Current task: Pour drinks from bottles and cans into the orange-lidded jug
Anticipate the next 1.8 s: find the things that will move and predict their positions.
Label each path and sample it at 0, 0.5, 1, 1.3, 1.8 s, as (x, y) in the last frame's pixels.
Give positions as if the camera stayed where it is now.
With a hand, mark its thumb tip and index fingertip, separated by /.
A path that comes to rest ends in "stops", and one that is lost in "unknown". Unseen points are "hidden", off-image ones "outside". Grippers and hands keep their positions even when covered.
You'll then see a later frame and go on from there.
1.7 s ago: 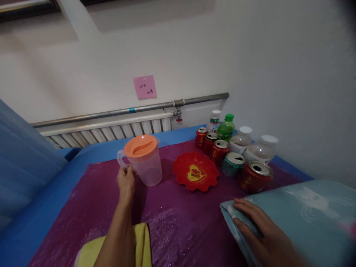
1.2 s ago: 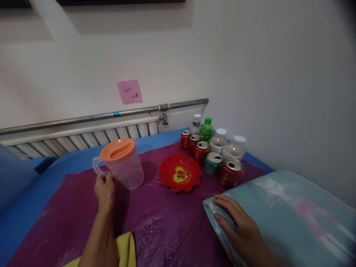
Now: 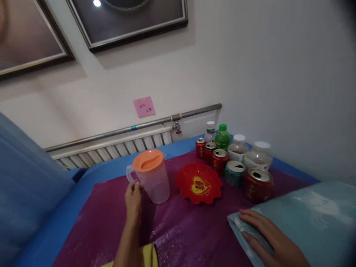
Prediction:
left hand: (138, 179)/(140, 181) (138, 183)/(137, 180) (124, 179)/(124, 177) (110, 174)/(112, 174) (119, 227)/(117, 223)

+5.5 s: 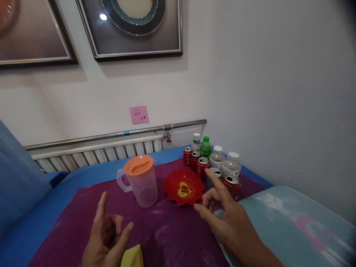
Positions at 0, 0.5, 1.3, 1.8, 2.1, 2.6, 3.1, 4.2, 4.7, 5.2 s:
orange jug lid: (139, 165) (139, 165) (139, 165) (136, 166) (137, 166) (138, 165) (128, 150) (257, 202) stops
left hand: (131, 222)/(103, 196) (120, 216)/(66, 200) (114, 169)/(113, 167) (120, 170)/(124, 180) (122, 170)/(125, 178) (123, 170)/(126, 178) stops
right hand: (199, 202)/(203, 170) (219, 191)/(243, 157) (186, 192)/(181, 183) (138, 167)/(131, 168) (137, 166)/(130, 169) (136, 164)/(134, 165) (129, 145)/(123, 144) (310, 224)/(312, 225) (200, 191)/(201, 193) (195, 183)/(195, 187)

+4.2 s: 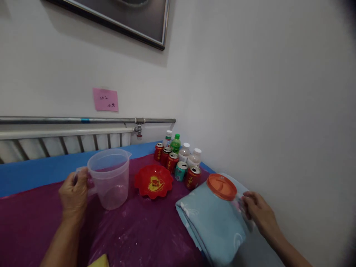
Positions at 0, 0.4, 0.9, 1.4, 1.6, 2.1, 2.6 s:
clear plastic jug: (111, 179) (112, 180) (114, 180) (117, 179) (128, 184) (134, 189) (128, 188)
red scalloped plastic plate: (154, 182) (154, 182) (154, 178) (161, 159) (164, 147) (143, 136) (132, 140)
right hand: (238, 195)/(239, 195) (171, 182)/(171, 184) (165, 176)/(166, 179) (177, 161)/(177, 161) (179, 151)/(179, 151) (164, 139)/(162, 138) (156, 143)/(155, 136)

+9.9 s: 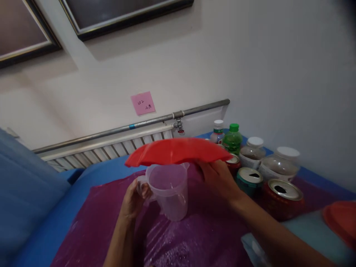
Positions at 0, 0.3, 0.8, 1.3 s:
red scalloped plastic plate: (178, 152) (214, 121) (206, 124) (198, 129)
left hand: (137, 180)/(144, 189) (132, 174)/(137, 177) (141, 191)/(134, 190) unknown
right hand: (196, 154)/(199, 170) (204, 148)/(204, 161) stops

